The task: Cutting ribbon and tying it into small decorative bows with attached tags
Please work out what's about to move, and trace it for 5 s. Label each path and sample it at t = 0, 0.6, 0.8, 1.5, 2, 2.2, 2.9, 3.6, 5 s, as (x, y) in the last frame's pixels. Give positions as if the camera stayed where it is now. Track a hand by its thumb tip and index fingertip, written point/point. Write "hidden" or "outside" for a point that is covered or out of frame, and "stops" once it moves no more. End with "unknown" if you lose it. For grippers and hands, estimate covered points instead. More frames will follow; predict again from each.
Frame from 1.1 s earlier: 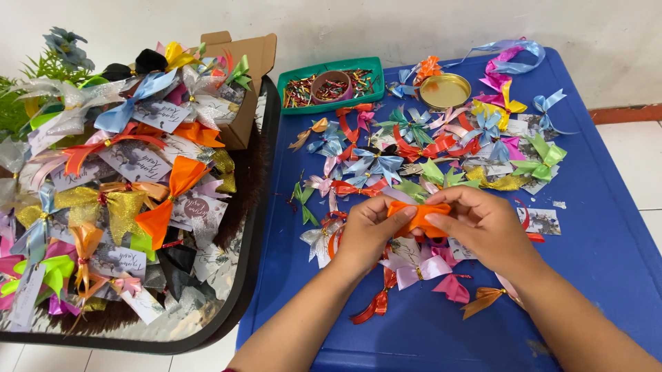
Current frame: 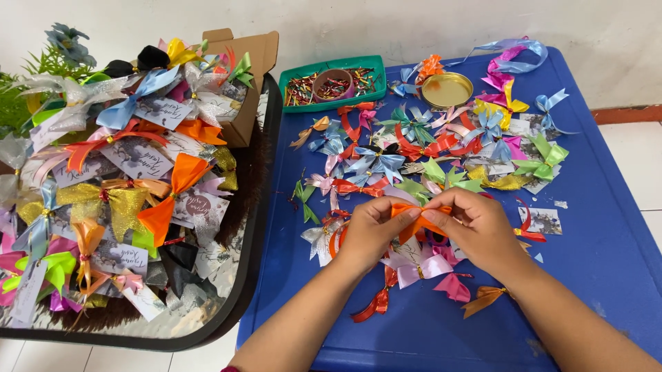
orange ribbon bow: (419, 218) (421, 219) (423, 219) (417, 225) (417, 219) (417, 216) hidden hidden (420, 202)
left hand: (416, 212)/(413, 206) (420, 217)/(419, 203) (422, 218)/(420, 207) (413, 228)/(415, 220) (414, 218)/(415, 216) (410, 219)/(411, 214) (401, 227)/(401, 211) (405, 216)/(408, 210) (406, 212)/(410, 200)
right hand: (427, 216)/(426, 207) (429, 212)/(424, 206) (428, 212)/(424, 207) (422, 215)/(418, 216) (424, 210)/(421, 201) (431, 197)/(432, 185) (291, 187)/(291, 183) (317, 147)/(315, 144) (428, 224)/(430, 210)

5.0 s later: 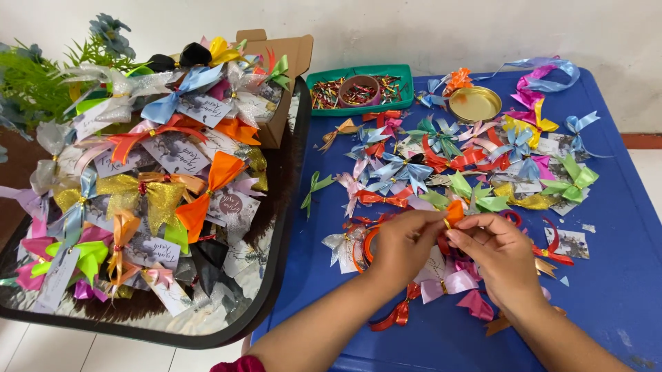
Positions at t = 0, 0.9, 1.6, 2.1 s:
right hand: (458, 239)/(460, 226) (453, 237)/(456, 219) (456, 236)/(461, 224) (457, 236)/(468, 198)

